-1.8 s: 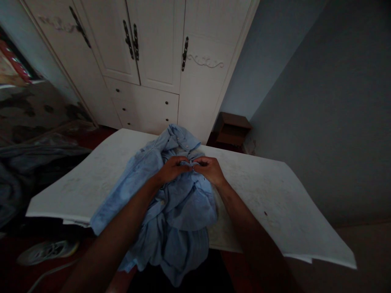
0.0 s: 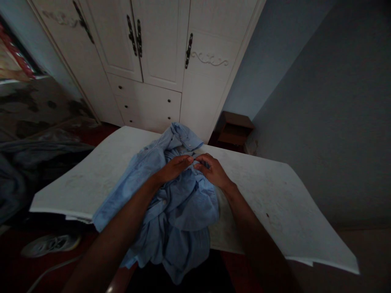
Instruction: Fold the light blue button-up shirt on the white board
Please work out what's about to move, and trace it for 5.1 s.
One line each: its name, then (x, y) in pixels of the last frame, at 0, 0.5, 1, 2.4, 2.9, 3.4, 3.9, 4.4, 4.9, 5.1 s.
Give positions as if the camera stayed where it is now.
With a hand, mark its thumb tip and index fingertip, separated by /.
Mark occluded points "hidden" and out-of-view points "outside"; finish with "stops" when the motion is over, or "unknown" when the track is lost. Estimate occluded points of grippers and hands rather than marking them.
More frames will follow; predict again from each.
light blue button-up shirt: (171, 203) (171, 204) (170, 204) (172, 202) (172, 203) (172, 204) (169, 202) (176, 213) (175, 228) (177, 246)
left hand: (194, 159)/(187, 168) (196, 170)/(192, 168) (193, 168)/(193, 164) (196, 165)/(197, 163) (195, 165)/(195, 165) (177, 144)/(172, 146) (129, 117)/(129, 125) (113, 88)/(127, 106) (96, 137)/(126, 137) (44, 197)/(91, 145)
right hand: (192, 165)/(193, 164) (194, 164)/(193, 163) (193, 160)/(192, 160) (199, 156)/(198, 160) (201, 157)/(200, 163) (237, 146)/(234, 154) (214, 170)/(213, 168) (264, 164)/(264, 161) (289, 126)/(285, 132) (324, 93)/(322, 102)

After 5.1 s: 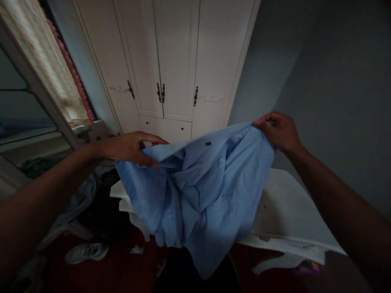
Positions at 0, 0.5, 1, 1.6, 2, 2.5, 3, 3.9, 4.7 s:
light blue button-up shirt: (195, 191) (149, 172) (155, 177) (174, 180) (174, 174) (171, 162) (171, 192) (173, 195) (158, 175)
left hand: (155, 162)/(162, 149) (45, 16)/(47, 25) (123, 113)/(135, 111) (150, 138)/(151, 132) (146, 111)/(141, 116) unknown
right hand: (254, 122)/(257, 125) (236, 65)/(240, 76) (233, 109)/(241, 103) (240, 122)/(245, 125) (232, 113)/(237, 113) (203, 56)/(203, 59) (176, 147)/(174, 143) (187, 174)/(187, 164) (179, 174)/(177, 159)

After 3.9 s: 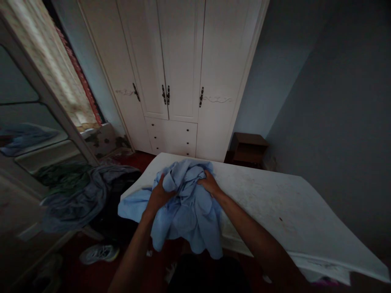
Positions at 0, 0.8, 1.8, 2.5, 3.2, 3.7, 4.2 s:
light blue button-up shirt: (183, 203) (167, 182) (171, 179) (171, 179) (171, 179) (171, 179) (161, 187)
left hand: (177, 191)/(168, 174) (170, 181)/(161, 178) (235, 197)/(236, 200) (235, 200)/(236, 201) (233, 201)/(235, 201) (162, 173)/(162, 171) unknown
right hand: (197, 181)/(196, 170) (189, 181)/(186, 165) (297, 194)/(300, 208) (307, 195)/(310, 209) (291, 199)/(299, 218) (275, 194)/(283, 211) (164, 167)/(169, 157)

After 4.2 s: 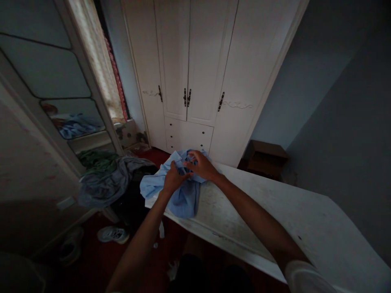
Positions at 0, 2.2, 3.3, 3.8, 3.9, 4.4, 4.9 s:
light blue button-up shirt: (178, 182) (306, 167) (246, 225) (248, 219) (249, 219) (255, 218) (257, 222)

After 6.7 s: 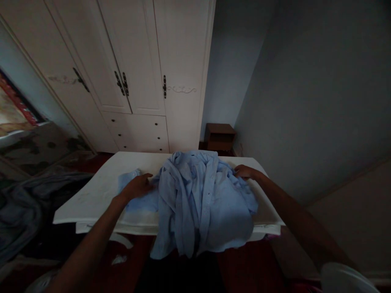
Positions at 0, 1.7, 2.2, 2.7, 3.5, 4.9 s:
light blue button-up shirt: (199, 200) (194, 202) (192, 203) (191, 204) stops
right hand: (233, 178)/(232, 174) (264, 178)/(266, 178) unknown

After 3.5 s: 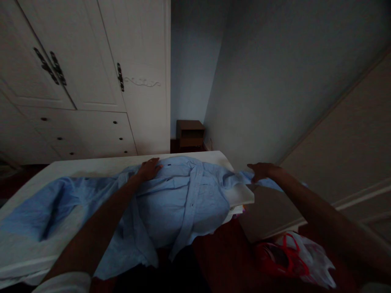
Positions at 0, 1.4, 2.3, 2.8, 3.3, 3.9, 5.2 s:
left hand: (162, 165)/(160, 159) (55, 192)/(59, 195) unknown
right hand: (253, 182)/(246, 167) (151, 175)/(146, 163) (152, 163)/(151, 163) (159, 167)/(156, 159) (200, 163)/(201, 157) unknown

